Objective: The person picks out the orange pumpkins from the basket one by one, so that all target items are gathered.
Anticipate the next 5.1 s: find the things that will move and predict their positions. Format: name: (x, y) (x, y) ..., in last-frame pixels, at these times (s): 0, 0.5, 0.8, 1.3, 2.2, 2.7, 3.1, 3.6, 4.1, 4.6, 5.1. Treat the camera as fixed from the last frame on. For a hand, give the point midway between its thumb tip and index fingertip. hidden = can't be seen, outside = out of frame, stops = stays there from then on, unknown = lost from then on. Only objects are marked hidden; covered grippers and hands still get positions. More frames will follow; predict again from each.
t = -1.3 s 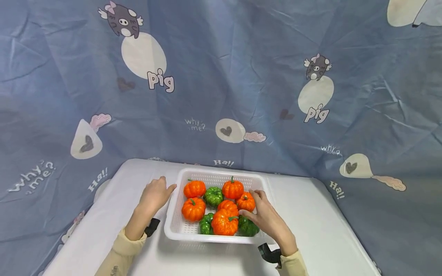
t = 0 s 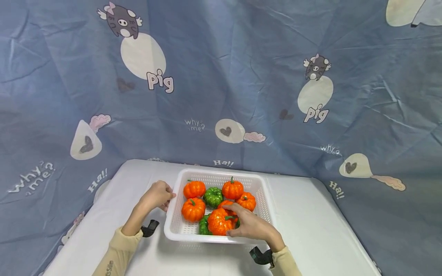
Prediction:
orange toy pumpkin: (221, 222) (228, 215) (245, 206) (282, 193) (292, 204) (291, 206) stops
right hand: (220, 220) (228, 213) (243, 204) (281, 193) (290, 203) (290, 205) (293, 198) (276, 191) (249, 198) (240, 194) (232, 189)

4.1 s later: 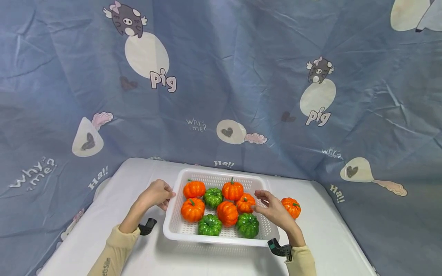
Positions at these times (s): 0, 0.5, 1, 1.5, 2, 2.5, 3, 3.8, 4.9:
orange toy pumpkin: (233, 191) (233, 191) (232, 191) (232, 191) (237, 197) (248, 203) (290, 195) (316, 208) (308, 215)
right hand: (249, 199) (240, 195) (232, 189) (228, 191) (234, 195) (245, 200) (288, 195) (314, 208) (310, 207)

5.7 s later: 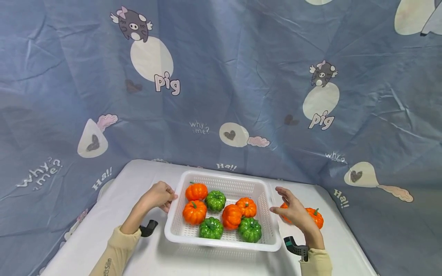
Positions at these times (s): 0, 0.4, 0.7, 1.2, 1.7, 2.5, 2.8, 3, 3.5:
orange toy pumpkin: (246, 208) (246, 208) (246, 208) (245, 207) (243, 206) (251, 197) (256, 199) (257, 200) (277, 197)
right hand: (269, 198) (254, 202) (249, 204) (245, 206) (243, 210) (249, 197) (253, 198) (255, 199) (276, 197)

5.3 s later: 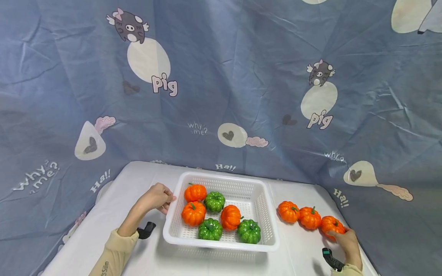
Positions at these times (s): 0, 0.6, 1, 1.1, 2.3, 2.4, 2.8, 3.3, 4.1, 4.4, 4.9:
orange toy pumpkin: (231, 217) (231, 217) (231, 217) (231, 217) (231, 217) (231, 217) (228, 216) (227, 217) (229, 214) (234, 211) (262, 217)
right hand: (332, 230) (324, 209) (288, 197) (282, 197) (233, 214) (231, 215) (225, 216) (223, 215) (227, 213) (232, 210) (260, 216)

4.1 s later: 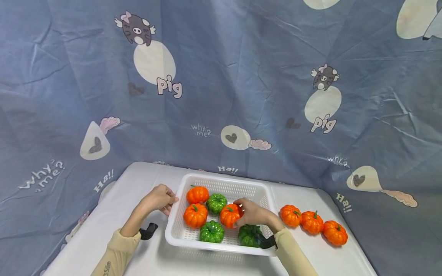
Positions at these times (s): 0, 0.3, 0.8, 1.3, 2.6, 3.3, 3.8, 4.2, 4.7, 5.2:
orange toy pumpkin: (231, 216) (237, 213) (264, 220) (297, 227) (299, 238) stops
right hand: (229, 215) (234, 212) (263, 219) (295, 226) (300, 236) (311, 212) (301, 209) (278, 208) (254, 211) (214, 205)

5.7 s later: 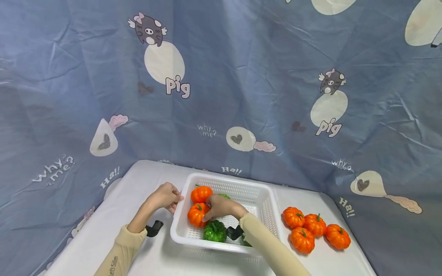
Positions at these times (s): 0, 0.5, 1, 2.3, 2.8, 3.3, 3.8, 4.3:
orange toy pumpkin: (198, 215) (199, 216) (208, 207) (326, 238) (327, 244) (327, 250) stops
right hand: (201, 217) (200, 217) (207, 207) (323, 238) unknown

